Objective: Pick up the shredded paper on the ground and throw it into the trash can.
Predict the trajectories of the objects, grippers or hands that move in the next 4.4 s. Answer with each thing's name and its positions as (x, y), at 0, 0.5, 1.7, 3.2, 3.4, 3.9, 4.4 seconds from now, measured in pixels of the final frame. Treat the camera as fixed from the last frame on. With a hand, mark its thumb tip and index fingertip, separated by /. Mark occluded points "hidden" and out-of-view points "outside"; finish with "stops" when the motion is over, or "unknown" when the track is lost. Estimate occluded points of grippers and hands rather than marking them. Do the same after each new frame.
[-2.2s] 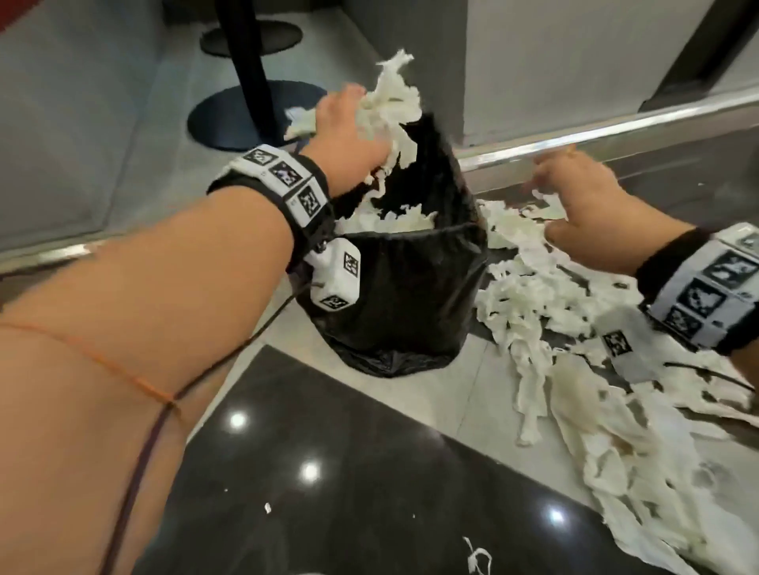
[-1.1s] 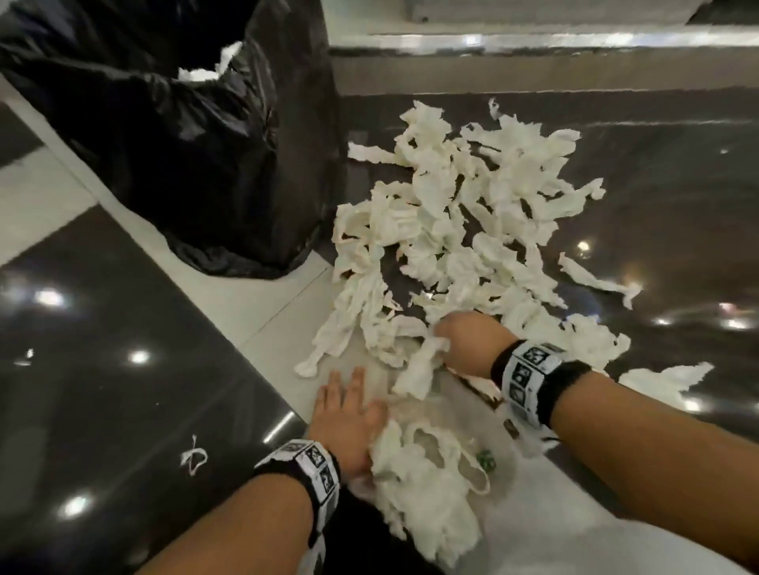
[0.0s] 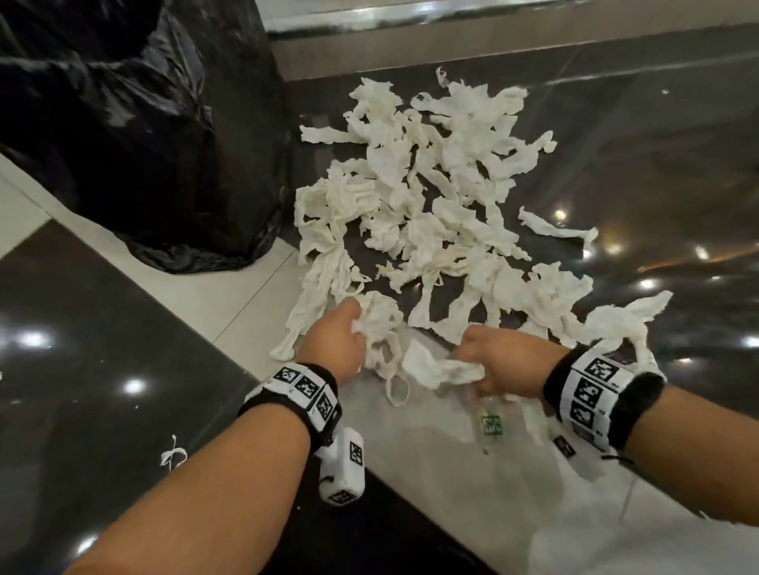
handful of white shredded paper: (379, 332) (373, 337) (276, 319) (95, 23) (95, 23) hidden hidden
handful of white shredded paper: (441, 369) (451, 366) (338, 352) (443, 203) (343, 154) (118, 43) (118, 43)
left hand: (355, 331)/(359, 317) (359, 357)/(363, 301) (263, 319)/(259, 325) (14, 11)/(18, 14) outside (10, 207)/(15, 206) (221, 197)/(227, 203)
right hand: (462, 392)/(446, 367) (462, 367)/(471, 366) (352, 336)/(338, 321) (419, 173)/(389, 156) unknown

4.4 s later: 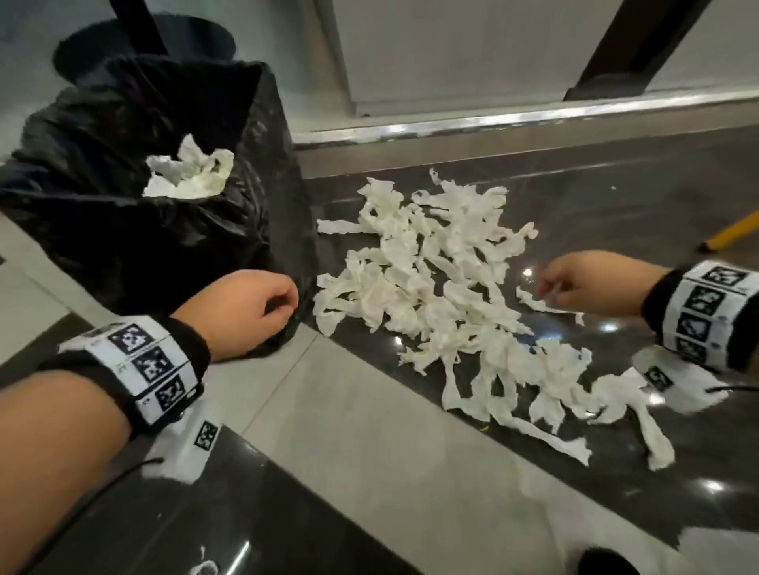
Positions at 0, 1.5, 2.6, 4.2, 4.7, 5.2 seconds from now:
handful of white shredded paper: (504, 397) (569, 438) (477, 380) (461, 115) (208, 36) (163, 136)
handful of white shredded paper: (569, 373) (636, 334) (511, 342) (549, 219) (423, 84) outside
left hand: (289, 308)/(294, 312) (561, 474)/(589, 414) (459, 391)/(456, 385) (489, 89)/(429, 119) (190, 10)/(185, 32) (146, 74)/(148, 121)
right hand: (549, 298)/(535, 302) (601, 295)/(599, 295) (506, 338)/(480, 315) (560, 210)/(563, 201) unknown

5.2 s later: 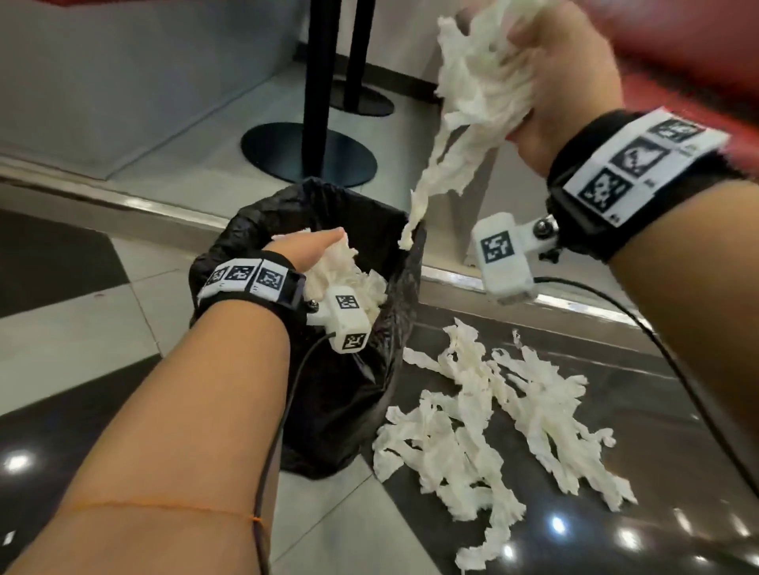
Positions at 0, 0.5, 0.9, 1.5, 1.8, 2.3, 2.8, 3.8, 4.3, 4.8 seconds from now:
handful of white shredded paper: (342, 275) (344, 293) (344, 293) hidden hidden hidden hidden hidden hidden hidden
handful of white shredded paper: (480, 89) (367, 293) (367, 293) (367, 293) (367, 293) (367, 293) (367, 293) (367, 293) (367, 293) hidden
handful of white shredded paper: (421, 439) (421, 439) (421, 439) (425, 428) (435, 448) (437, 466) (442, 445) (479, 421) (525, 338) (490, 133)
handful of white shredded paper: hidden (487, 510) (487, 510) (481, 524) (456, 520) (520, 407) (563, 406) (545, 379) (572, 372) (570, 154)
left hand: (352, 227)/(323, 246) (371, 189)/(343, 192) (466, 421)/(461, 405) (423, 428)/(431, 410) (459, 437)/(432, 437) (447, 463)/(473, 422) (478, 469)/(470, 457) (484, 429)/(486, 417) (535, 307)/(524, 313) (460, 87)/(458, 95)
right hand: (508, 58)/(501, 67) (436, 260)/(427, 248) (502, 451)/(487, 443) (500, 507)/(462, 484) (494, 506)/(473, 505) (544, 399)/(544, 389) (566, 382)/(573, 396) (572, 370)/(561, 361) (584, 334)/(580, 340) (596, 132)/(599, 132)

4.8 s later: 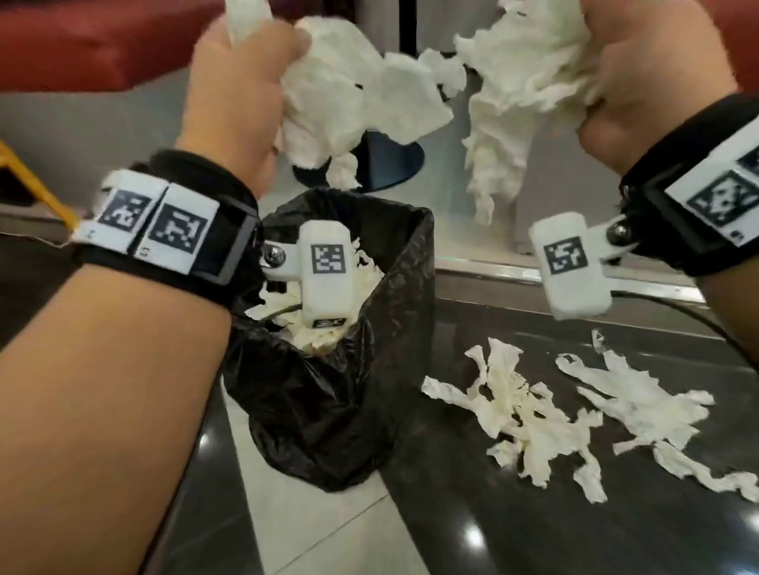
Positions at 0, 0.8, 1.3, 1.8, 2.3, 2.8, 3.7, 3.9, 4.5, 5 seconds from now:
handful of white shredded paper: (350, 95) (302, 285) (302, 285) hidden hidden hidden hidden hidden hidden hidden
handful of white shredded paper: (522, 89) (339, 279) stops
handful of white shredded paper: (522, 413) (522, 413) (522, 413) (520, 413) (541, 368) (528, 377) (482, 373) (494, 365) (519, 405) (483, 436)
handful of white shredded paper: (640, 403) (640, 403) (640, 403) (650, 400) (590, 374) (605, 356) (552, 400) (624, 361) (648, 489) (571, 383)
left hand: (319, 51)/(314, 61) (284, 214)/(280, 226) (518, 388)/(532, 389) (529, 436)/(536, 437) (530, 356)/(539, 360) (496, 365)/(500, 361) (483, 361)/(469, 345) (505, 375)/(482, 340) (509, 392)/(514, 386) (470, 402)/(487, 393)
right hand: (554, 47)/(553, 45) (389, 202)/(382, 187) (676, 422)/(664, 411) (697, 437)/(664, 400) (618, 381)/(619, 391) (625, 349)/(614, 351) (573, 407)/(575, 412) (623, 385)/(627, 378) (678, 500)/(660, 484) (580, 385)/(560, 373)

